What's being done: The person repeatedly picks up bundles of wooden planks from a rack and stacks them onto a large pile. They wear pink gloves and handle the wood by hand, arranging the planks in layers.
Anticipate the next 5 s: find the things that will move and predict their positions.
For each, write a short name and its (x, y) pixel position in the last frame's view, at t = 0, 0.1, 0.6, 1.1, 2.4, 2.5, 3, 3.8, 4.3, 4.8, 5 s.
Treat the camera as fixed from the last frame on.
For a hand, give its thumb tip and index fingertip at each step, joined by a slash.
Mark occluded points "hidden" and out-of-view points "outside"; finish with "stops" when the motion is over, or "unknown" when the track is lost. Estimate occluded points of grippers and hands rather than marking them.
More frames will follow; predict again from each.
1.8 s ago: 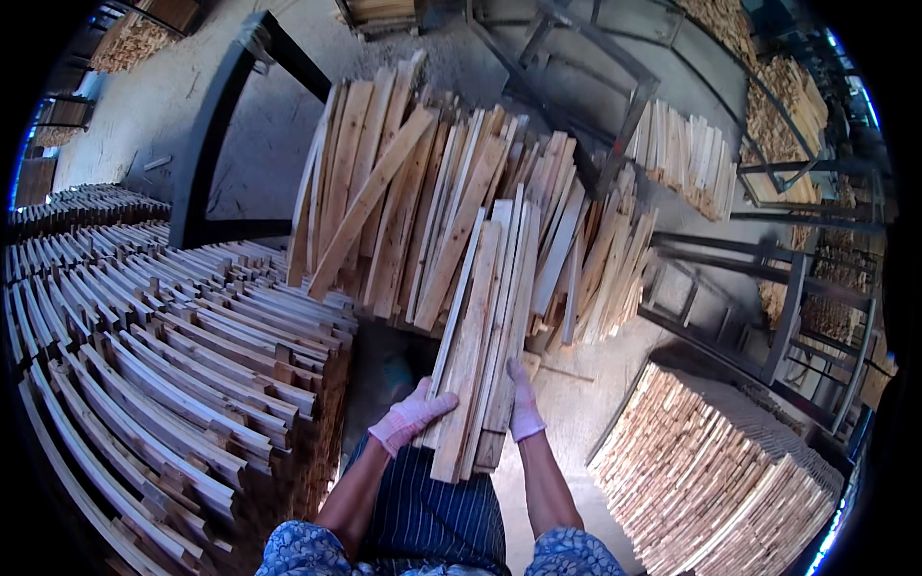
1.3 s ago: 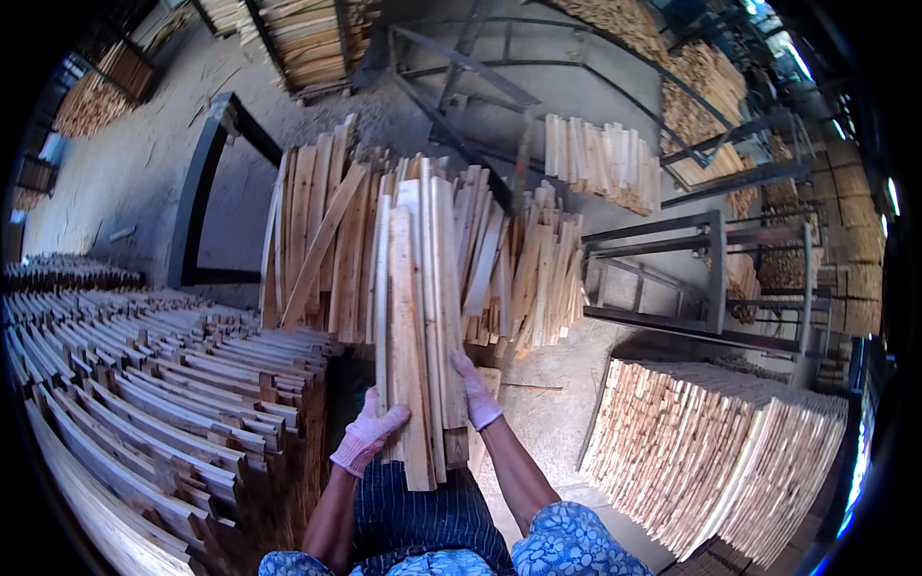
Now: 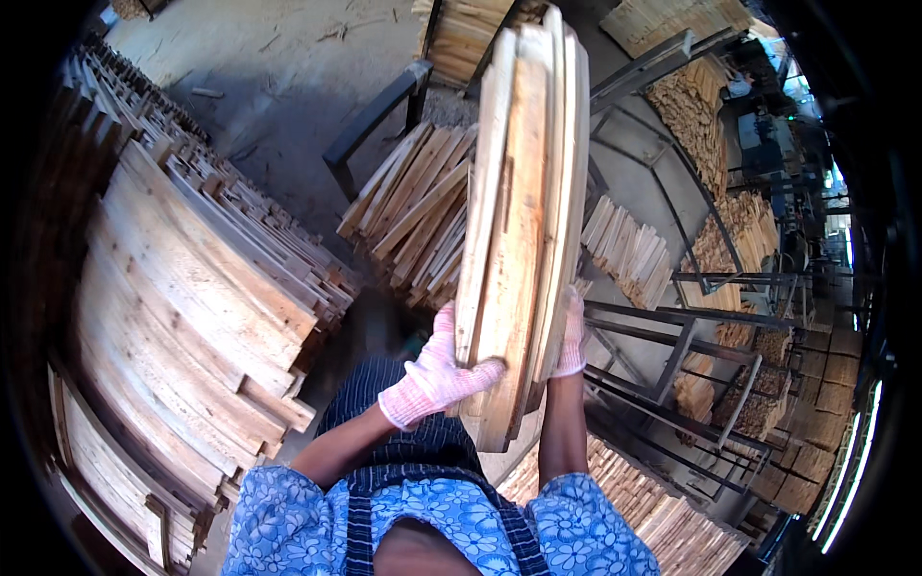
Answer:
bundle of wooden planks: (521, 230) (512, 190) (209, 224) (134, 500) (136, 510) (132, 516) stops
narrow wooden planks: hidden hidden hidden hidden (136, 411) (144, 386) (141, 334) (176, 341) hidden hidden hidden
long wooden plank: hidden hidden hidden hidden (121, 543) (128, 553) (133, 477) (148, 506) (132, 450) (167, 313) (111, 371)
left hand: (502, 365)/(460, 302) (487, 383)/(433, 293) (253, 352)/(212, 283) (135, 516)/(135, 495) (140, 516)/(108, 499) (140, 529)/(102, 515) (150, 429)/(112, 420) (144, 420)/(122, 412) (129, 472)/(116, 473) (128, 489)/(108, 483) (127, 486)/(102, 479)
right hand: (565, 287)/(542, 281) (558, 275)/(534, 263) (317, 240)/(303, 167) (114, 477)/(114, 463) (105, 415)/(107, 397) (109, 395)/(110, 365) (133, 356)/(122, 303) (187, 362)/(170, 328) (108, 361)/(97, 330) (180, 253)/(174, 222) (166, 366)/(140, 329)

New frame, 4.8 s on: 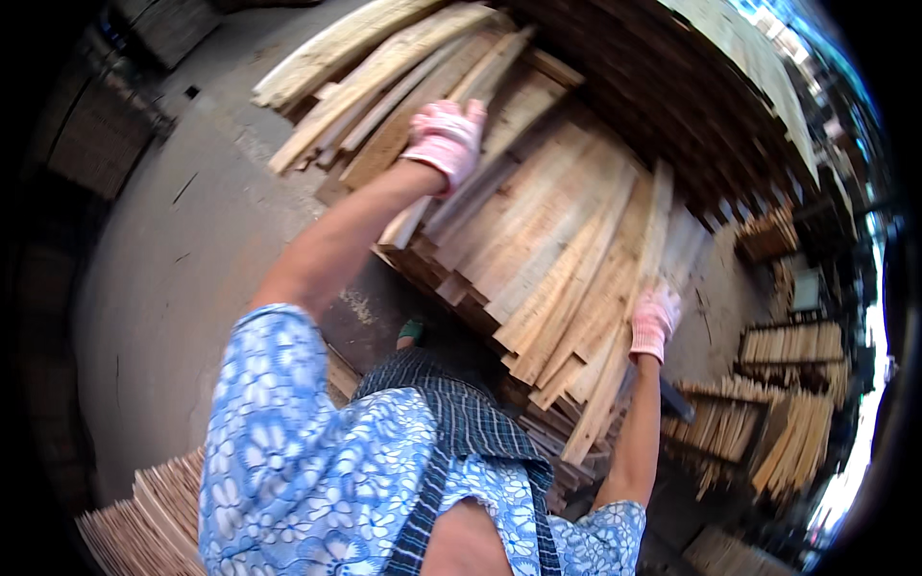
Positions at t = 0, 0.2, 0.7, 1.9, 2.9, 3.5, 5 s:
long wooden plank: (638, 302) (648, 267) (648, 267) hidden hidden hidden hidden
wooden spacer slat: hidden hidden (550, 177) (656, 258) (655, 214) (639, 197) (639, 180)
pair of wooden spacer slats: hidden hidden (377, 84) (384, 44) (289, 86) (285, 275) (501, 350)
left hand: (464, 134)/(469, 101) (465, 134)/(472, 92) (407, 60)/(403, 32) (390, 52)/(397, 29) (277, 138)/(260, 80) (299, 290)/(275, 251) (515, 347)/(523, 355)
right hand: (645, 290)/(660, 282) (580, 261)/(609, 240) (547, 140)/(564, 129) (634, 237)/(672, 230) (653, 216)/(633, 187) (617, 175)/(610, 154) (676, 312)/(695, 301)

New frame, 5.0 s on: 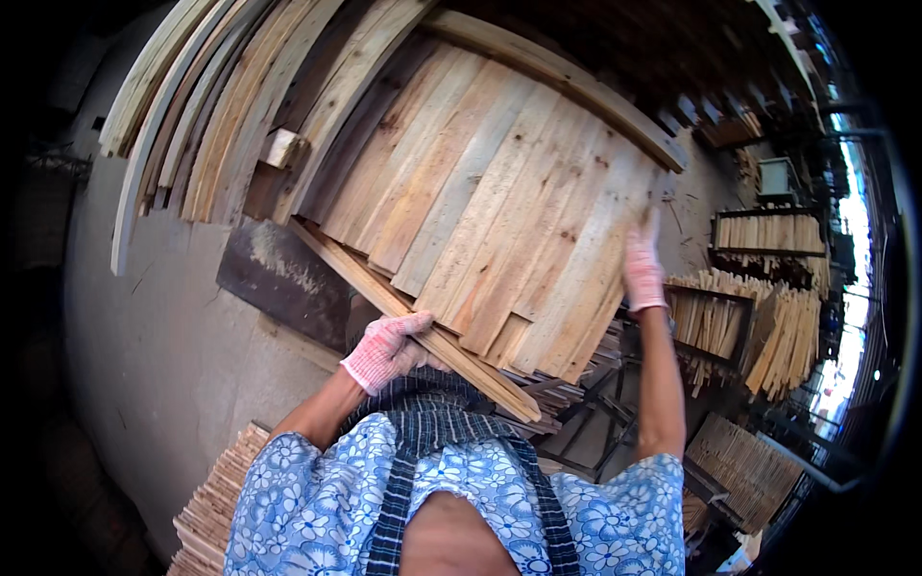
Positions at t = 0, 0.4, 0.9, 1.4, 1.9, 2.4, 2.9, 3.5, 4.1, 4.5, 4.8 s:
bundle of wooden planks: (223, 101) (223, 101) (223, 101) (223, 101) (223, 101) (223, 101) (222, 72) (175, 73) (218, 88) (236, 74) (259, 67)
pair of wooden spacer slats: (411, 320) (426, 337) (395, 353) (393, 325) (426, 353) (463, 262) (409, 255) (372, 237) stops
left hand: (424, 314)/(441, 316) (425, 326)/(436, 326) (380, 329)/(394, 326) (386, 305)/(399, 304) (422, 329)/(435, 323) (478, 341)/(469, 305) (250, 181)/(229, 141) (169, 129)/(149, 76) (246, 79)/(233, 35) (244, 51)/(227, 39) (257, 35)/(237, 36)
right hand: (629, 227)/(652, 210) (625, 216)/(644, 202) (505, 368)/(523, 312) (524, 345)/(524, 300) (570, 268)/(597, 230) (511, 290)/(495, 255) (453, 232)/(449, 186) (356, 68)/(424, 37) (381, 70)/(427, 48) (233, 32)/(297, 21) (280, 46)/(273, 44)

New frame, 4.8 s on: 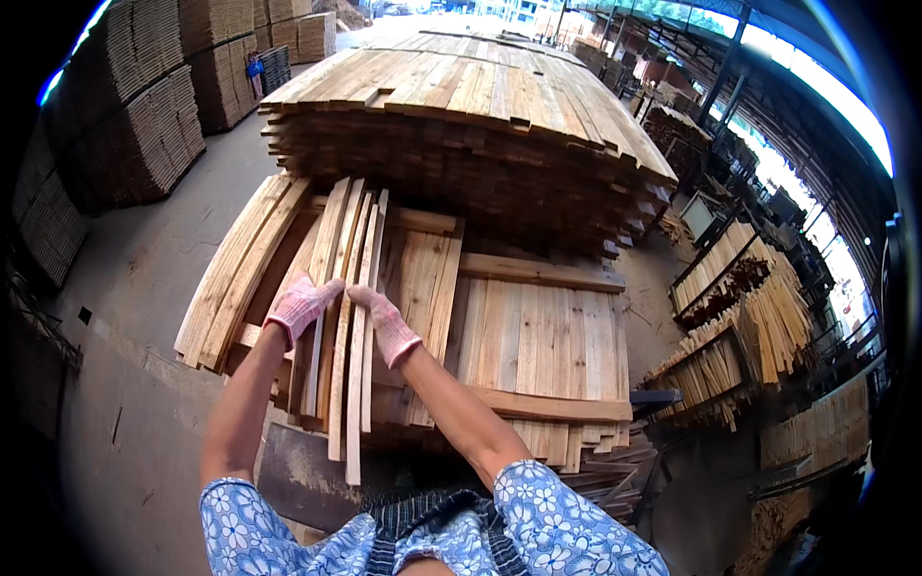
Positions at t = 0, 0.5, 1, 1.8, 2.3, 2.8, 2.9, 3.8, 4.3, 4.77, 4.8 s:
bundle of wooden planks: (341, 310) (500, 358) (524, 352) (534, 352) (528, 355) (529, 353) (523, 357) (486, 346) (525, 352) hidden hidden
thin wooden plank: hidden (284, 310) (284, 310) (284, 310) (284, 310) (284, 310) (284, 310) (439, 337) (460, 347) hidden hidden
pale wooden plank: hidden hidden (580, 377) (608, 374) (604, 350) (604, 350) (604, 350) (604, 350) (604, 350) (605, 374) (605, 370)
left hand: (336, 283)/(304, 279) (504, 316)/(462, 310) (482, 330)/(453, 299) (523, 324)/(492, 291) (510, 317)/(499, 301) (526, 329)/(520, 321) (530, 330)/(525, 318) (466, 319)/(449, 287) (477, 345)/(468, 320) (525, 324)/(504, 299) (539, 326)/(521, 302)
right hand: (358, 294)/(347, 291) (524, 308)/(508, 307) (578, 329)/(593, 315) (562, 325)/(578, 299) (522, 321)/(523, 312) (537, 347)/(548, 329) (532, 343)/(544, 325) (503, 331)/(527, 322) (515, 341)/(516, 333) (559, 335)/(587, 308) (569, 343)/(597, 316)

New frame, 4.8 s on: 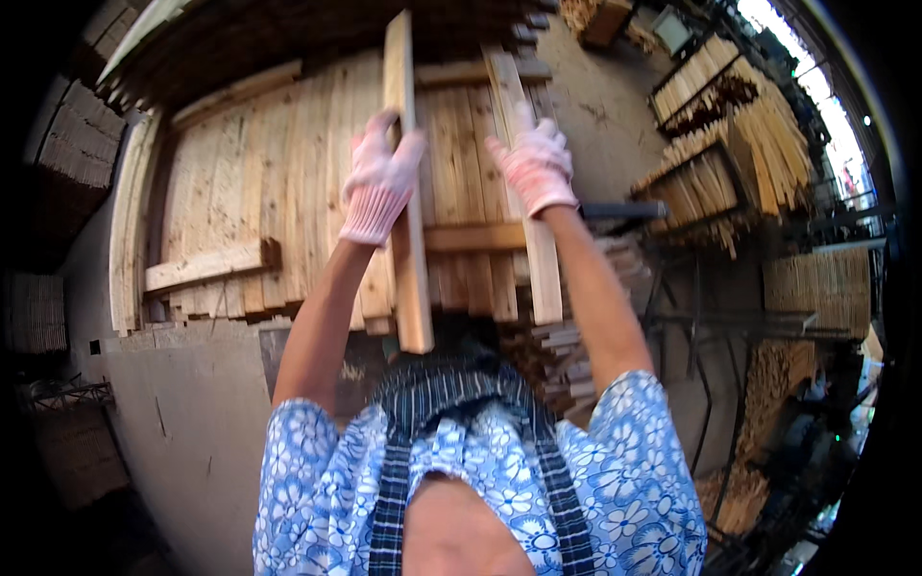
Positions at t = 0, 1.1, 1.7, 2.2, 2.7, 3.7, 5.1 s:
pale wooden plank: (527, 180) (479, 181) (513, 169) (556, 176) hidden hidden hidden
left hand: (416, 138)/(392, 116) (462, 334)/(466, 276) (426, 304)/(425, 248) (504, 369)/(538, 333) (544, 404)/(540, 392) (557, 372)/(551, 356) (576, 382)/(584, 352)
right hand: (482, 151)/(517, 112) (449, 179)/(470, 125) (470, 140)/(485, 119) (508, 163)/(519, 138) (569, 402)/(568, 402) (582, 400)/(573, 413) (579, 390)/(570, 378)

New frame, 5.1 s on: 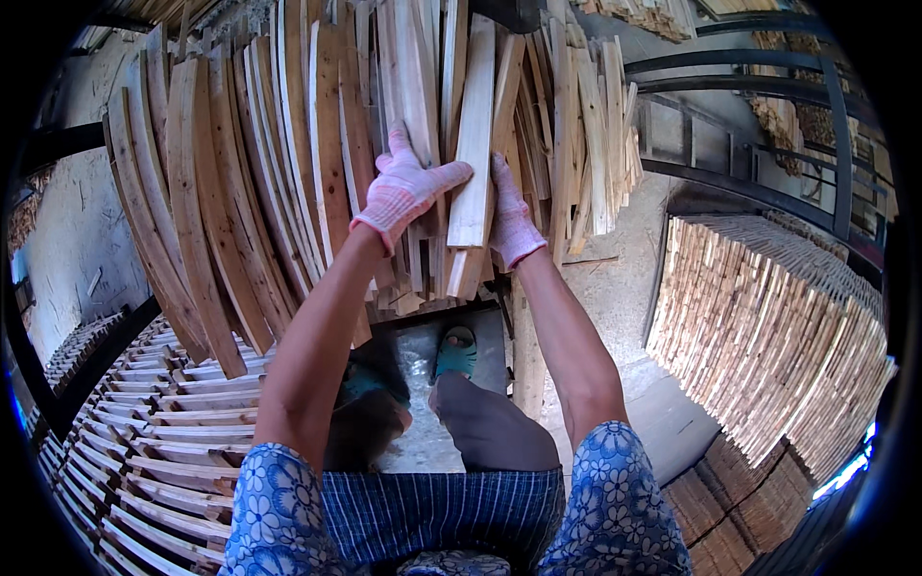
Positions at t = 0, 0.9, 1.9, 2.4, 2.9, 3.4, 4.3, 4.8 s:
bundle of pale wooden planks: (449, 130) (458, 135) (470, 135) (460, 132) (481, 140) (407, 138) (396, 120) (391, 122)
left hand: (469, 171)/(386, 127) (497, 167)/(398, 145) (512, 170)/(417, 149) (495, 178)/(419, 167) (513, 168)/(463, 162) (397, 149)/(408, 159) (393, 70)/(395, 90) (390, 106)/(400, 124)
right hand: (497, 153)/(459, 159) (523, 140)/(483, 153) (525, 138)/(496, 155) (528, 159)/(503, 174) (553, 147)/(540, 158) (485, 115)/(454, 134) (496, 63)/(444, 92) (462, 54)/(444, 81)

